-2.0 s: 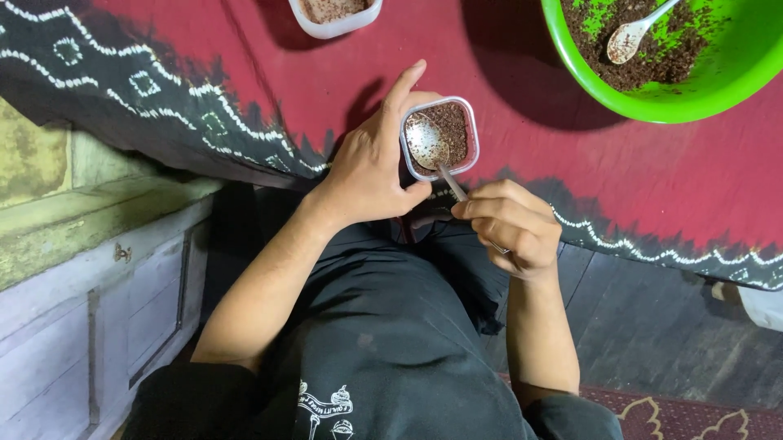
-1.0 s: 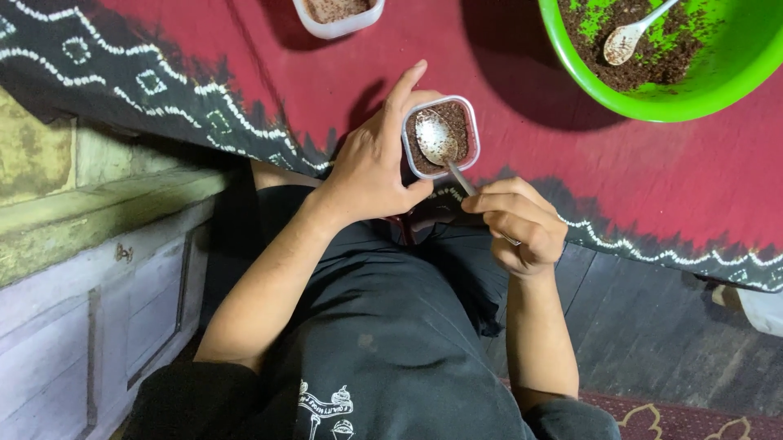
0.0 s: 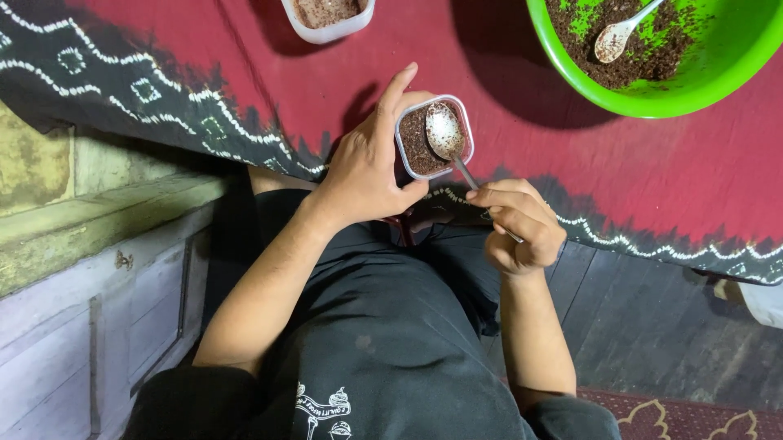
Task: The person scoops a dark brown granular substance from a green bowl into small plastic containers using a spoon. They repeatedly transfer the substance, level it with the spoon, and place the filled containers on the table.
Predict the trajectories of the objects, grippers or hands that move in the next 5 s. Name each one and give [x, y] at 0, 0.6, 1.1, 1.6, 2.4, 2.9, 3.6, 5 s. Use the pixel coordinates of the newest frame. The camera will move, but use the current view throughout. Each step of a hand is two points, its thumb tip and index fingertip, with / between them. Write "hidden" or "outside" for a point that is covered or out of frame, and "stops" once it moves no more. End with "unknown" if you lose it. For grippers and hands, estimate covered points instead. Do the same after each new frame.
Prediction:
metal spoon: [469, 178] [465, 183] [464, 181] [469, 182] [487, 173] [488, 166] [479, 174] [491, 170]
left hand: [423, 178]/[410, 71] [427, 176]/[407, 73] [423, 178]/[407, 72] [422, 179]/[410, 73] [435, 184]/[409, 64] [444, 175]/[396, 68] [441, 176]/[391, 69] [442, 178]/[406, 77]
right hand: [501, 214]/[500, 218] [494, 214]/[491, 225] [496, 210]/[491, 224] [511, 209]/[505, 216] [545, 215]/[536, 191] [553, 193]/[541, 185] [529, 214]/[512, 219] [537, 204]/[530, 203]

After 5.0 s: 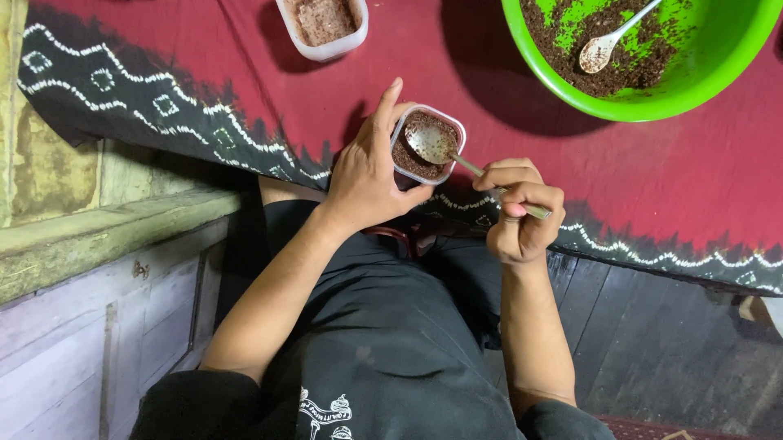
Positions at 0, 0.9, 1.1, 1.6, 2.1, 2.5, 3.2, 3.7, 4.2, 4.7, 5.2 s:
small square plastic container of brown granules: [427, 144] [429, 142] [428, 144] [479, 159] [516, 153] [513, 152] [510, 156] [508, 154] [510, 154] [508, 162] [506, 166]
metal spoon: [473, 170] [471, 167] [478, 168] [540, 194] [571, 187] [558, 186] [580, 178] [563, 165] [558, 170] [556, 172] [556, 179]
left hand: [434, 184]/[393, 86] [436, 179]/[399, 83] [440, 176]/[400, 84] [490, 191]/[467, 89] [511, 187]/[521, 84] [507, 187]/[517, 91] [485, 190]/[513, 88] [477, 189]/[509, 83] [477, 190]/[511, 85] [476, 196]/[508, 94] [481, 199]/[509, 99]
right hand: [517, 201]/[512, 202] [503, 205]/[491, 197] [499, 201]/[487, 196] [551, 242]/[535, 228] [585, 231]/[565, 219] [568, 235]/[554, 222] [629, 213]/[609, 206] [622, 170]/[604, 166] [624, 186]/[610, 173] [607, 184]/[597, 165] [601, 183]/[590, 167]

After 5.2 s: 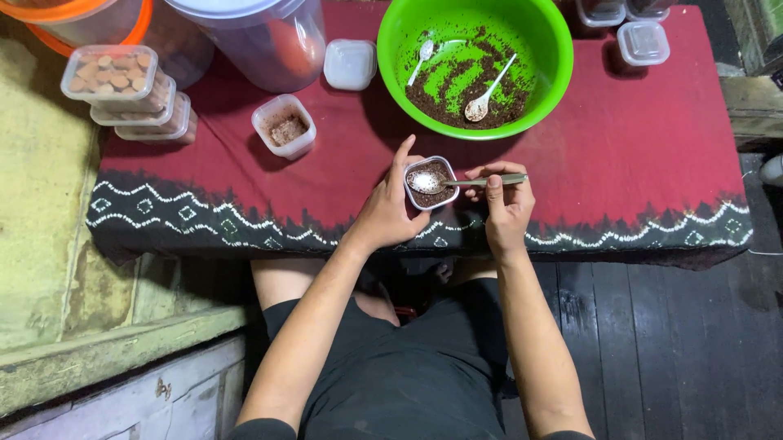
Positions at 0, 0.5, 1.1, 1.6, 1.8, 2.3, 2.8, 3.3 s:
metal spoon: [467, 182] [467, 182] [468, 183] [466, 169] [466, 160] [465, 164] [464, 168] [463, 172]
left hand: [425, 216]/[410, 137] [427, 214]/[411, 135] [429, 213]/[411, 135] [426, 204]/[427, 154] [424, 203]/[429, 151] [424, 210]/[414, 173] [427, 203]/[416, 164] [432, 196]/[418, 154]
right hand: [495, 173]/[489, 168] [494, 172]/[487, 170] [489, 175]/[481, 174] [472, 170]/[470, 163] [469, 163]/[462, 159] [456, 193]/[454, 174] [451, 190]/[452, 165] [459, 173]/[452, 167]

